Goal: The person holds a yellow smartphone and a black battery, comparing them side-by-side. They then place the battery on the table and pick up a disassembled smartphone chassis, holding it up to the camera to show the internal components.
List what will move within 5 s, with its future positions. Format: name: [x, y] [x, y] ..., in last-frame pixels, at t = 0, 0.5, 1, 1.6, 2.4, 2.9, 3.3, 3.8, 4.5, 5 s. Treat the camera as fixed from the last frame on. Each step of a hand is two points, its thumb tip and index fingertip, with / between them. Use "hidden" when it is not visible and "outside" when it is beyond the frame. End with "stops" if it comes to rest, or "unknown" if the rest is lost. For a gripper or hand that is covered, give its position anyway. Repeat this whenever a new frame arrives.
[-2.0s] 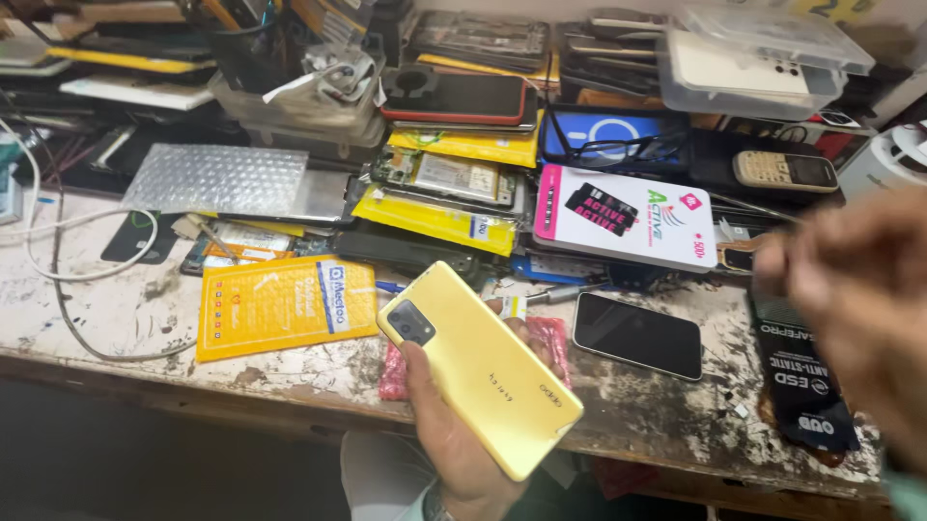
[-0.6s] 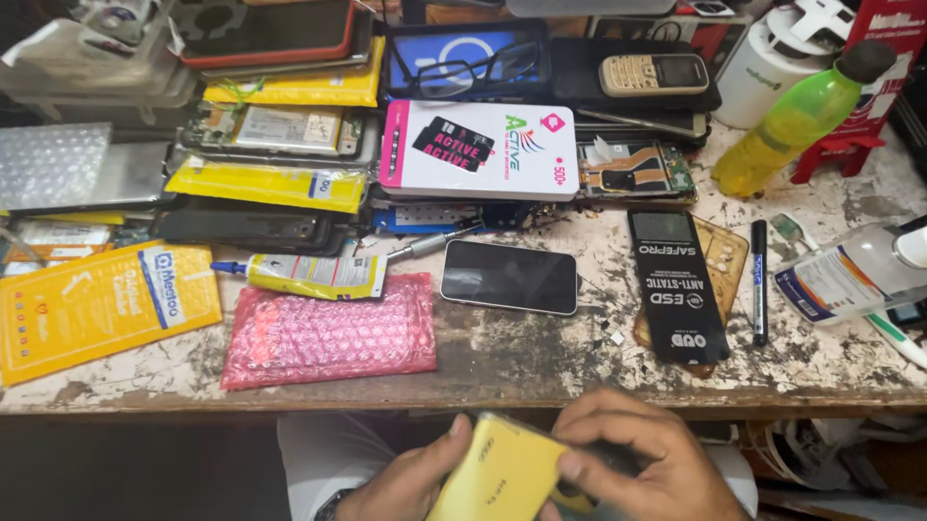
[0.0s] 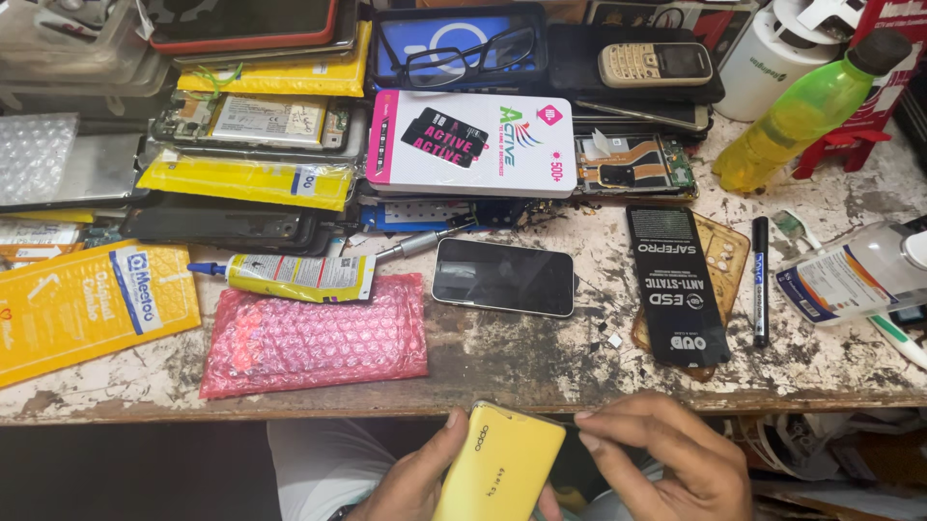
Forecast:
yellow smartphone: [500, 475] [499, 472] [495, 471] [502, 480] [501, 481] [492, 401] [504, 378] [523, 343] stops
thin metal pry blade: hidden hidden hidden hidden [562, 430] [700, 334] [601, 316] [593, 278] [575, 291] [588, 287]
left hand: [458, 408]/[539, 429] [458, 409]/[535, 430] [458, 411]/[535, 432] [465, 421]/[541, 453] [460, 427]/[531, 446] [418, 341]/[534, 332] [438, 324]/[542, 311] [458, 295]/[557, 291] [455, 295]/[551, 295] [453, 299]/[548, 291]
right hand: [597, 446]/[588, 423] [590, 444]/[584, 420] [570, 451]/[567, 426] [589, 452]/[577, 429] [593, 448]/[579, 429] [659, 384]/[674, 370] [605, 353]/[604, 306] [622, 311]/[614, 295] [593, 309]/[585, 290] [599, 306]/[600, 280]

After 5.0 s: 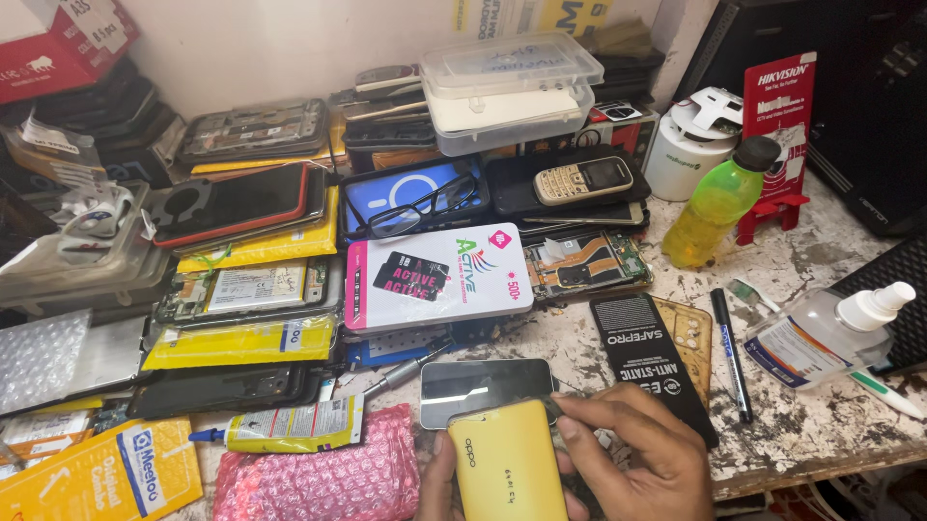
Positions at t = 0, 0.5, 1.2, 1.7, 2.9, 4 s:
yellow smartphone: [507, 469] [508, 470] [503, 471] [507, 475] [505, 481] [511, 496]
thin metal pry blade: [553, 408] [553, 411] [551, 412] [543, 421] hidden [537, 441]
left hand: [436, 435]/[527, 409] [438, 434]/[531, 411] [427, 437]/[522, 412] [428, 460]/[502, 410] [452, 463]/[500, 415] [475, 479]/[501, 436]
right hand: [567, 425]/[562, 400] [568, 428]/[565, 394] [573, 425]/[566, 402] [556, 440]/[555, 413] [548, 450]/[548, 418] [552, 462]/[535, 441]

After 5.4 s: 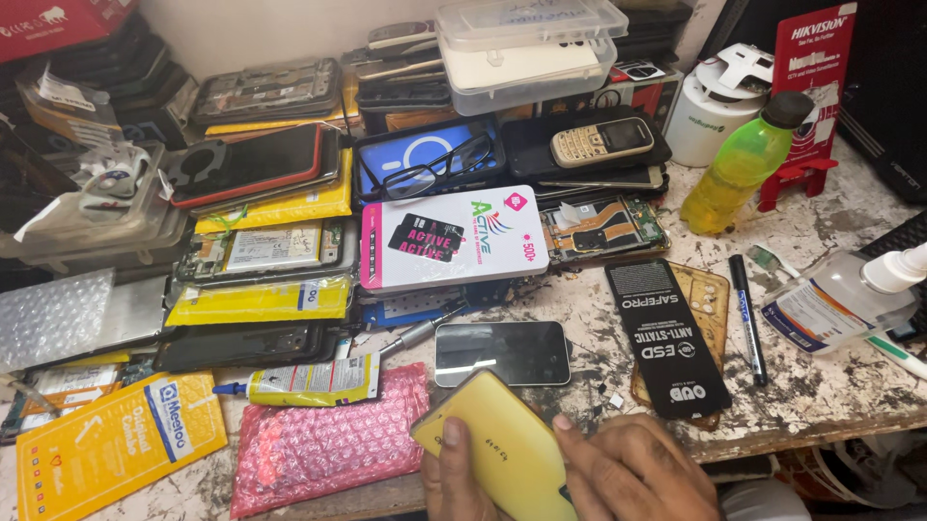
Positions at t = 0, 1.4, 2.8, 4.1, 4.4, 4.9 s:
yellow smartphone: [500, 452] [509, 455] outside [526, 448] [530, 447] [538, 448]
thin metal pry blade: hidden [555, 436] outside [532, 406] [523, 413] [533, 417]
left hand: [451, 422]/[483, 388] [442, 417]/[482, 389] outside [481, 443]/[489, 415] [474, 454]/[490, 418] [480, 465]/[504, 426]
right hand: [568, 461]/[565, 418] [574, 455]/[563, 432] outside [559, 422]/[542, 401] [554, 425]/[540, 413] [551, 419]/[543, 413]

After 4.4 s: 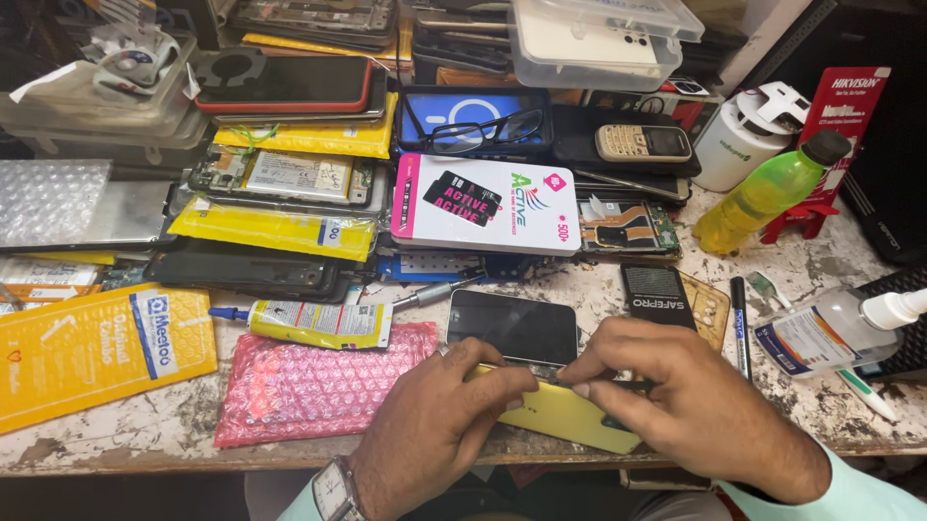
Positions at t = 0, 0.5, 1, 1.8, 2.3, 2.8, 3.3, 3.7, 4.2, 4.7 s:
yellow smartphone: [562, 412] [567, 415] [573, 421] [580, 424] [581, 428] [576, 426] [588, 431] [581, 432] [593, 434] [589, 434]
flat black ESD anti-static sheet: [658, 300] [658, 300] [658, 300] [658, 300] [658, 300] [658, 300] [658, 300] [658, 300] [658, 300] [679, 345]
thin metal pry blade: [556, 379] [560, 385] [563, 391] [565, 393] [566, 398] [561, 394] [572, 403] [570, 408] [603, 307] [591, 297]
left hand: [499, 412]/[527, 378] [502, 424]/[538, 389] [513, 438]/[554, 402] [507, 441]/[549, 407] [510, 442]/[562, 407] [508, 439]/[557, 407] [509, 444]/[560, 413] [509, 439]/[553, 414] [511, 427]/[555, 408] [511, 431]/[555, 408]
right hand: [589, 395]/[573, 382] [583, 389]/[570, 384] [584, 397]/[572, 389] [595, 403]/[578, 397] [595, 408]/[577, 397] [601, 419]/[582, 402] [609, 416]/[587, 403] [599, 418]/[583, 407] [621, 313]/[629, 299] [648, 378]/[702, 288]

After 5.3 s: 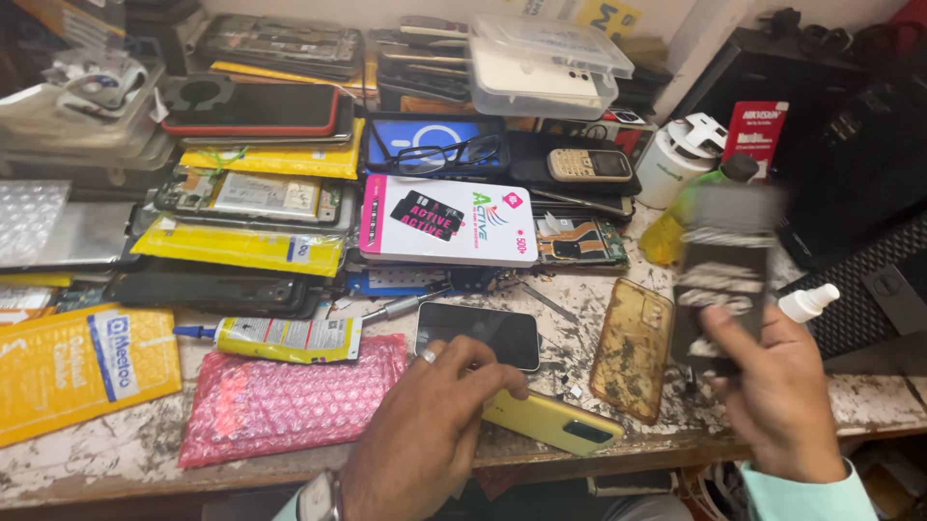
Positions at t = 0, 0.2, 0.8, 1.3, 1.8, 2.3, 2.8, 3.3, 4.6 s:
yellow smartphone: [543, 418] [539, 418] [540, 417] [541, 418] [545, 416] [539, 416] [541, 413] [549, 413] [494, 363]
flat black ESD anti-static sheet: [724, 282] [677, 263] [570, 298] [544, 293] [513, 294] [507, 305] [527, 325] [554, 347] [605, 308]
left hand: [475, 414]/[513, 392] [475, 400]/[513, 385] [477, 398]/[514, 385] [478, 399]/[514, 387] [483, 398]/[518, 382] [477, 399]/[516, 382] [478, 403]/[517, 384] [478, 412]/[524, 391] [524, 369]/[504, 313]
right hand: [694, 308]/[688, 296] [633, 337]/[626, 311] [561, 377]/[553, 350] [550, 380]/[531, 362] [541, 383]/[529, 370] [538, 388]/[542, 368] [566, 399]/[568, 382] [589, 415]/[592, 392] [557, 412]/[554, 389]

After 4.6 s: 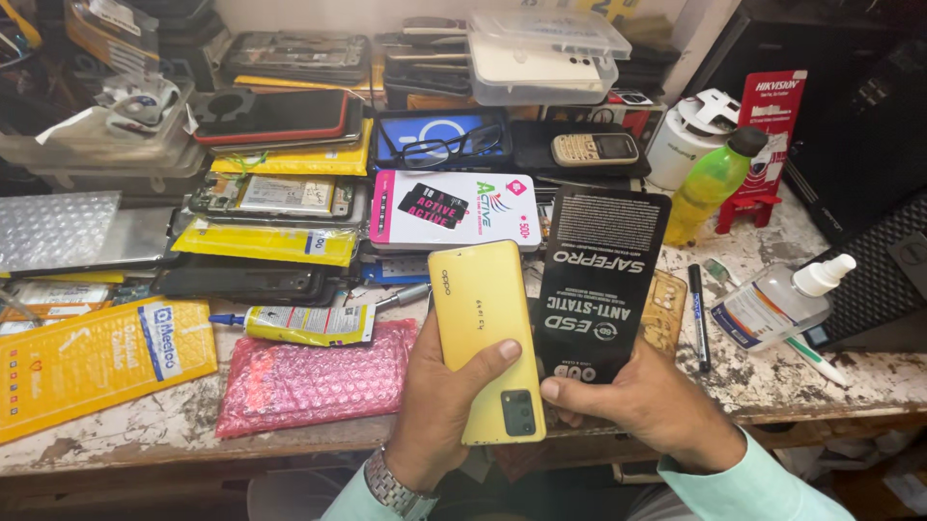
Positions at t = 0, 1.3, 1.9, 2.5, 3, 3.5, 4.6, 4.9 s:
yellow smartphone: [487, 342] [489, 346] [485, 347] [486, 348] [488, 345] [465, 347] [475, 348] [482, 345]
flat black ESD anti-static sheet: [597, 287] [588, 290] [594, 301] [607, 308] [599, 295] [560, 302] stops
clear spray bottle: [775, 304] [775, 304] [775, 304] [775, 304] [775, 304] [775, 304] [611, 421] [653, 378]
left hand: [514, 346]/[497, 295] [506, 347]/[495, 305] [501, 344]/[489, 303] [503, 344]/[494, 305] [506, 346]/[495, 304] [485, 340]/[465, 298] stops
right hand: [551, 387]/[550, 367] [552, 374]/[552, 344] [539, 389]/[538, 376] [543, 399]/[542, 399] [553, 379]/[540, 351] [712, 319]/[762, 296] [576, 456]/[570, 370] [609, 406]/[647, 316]

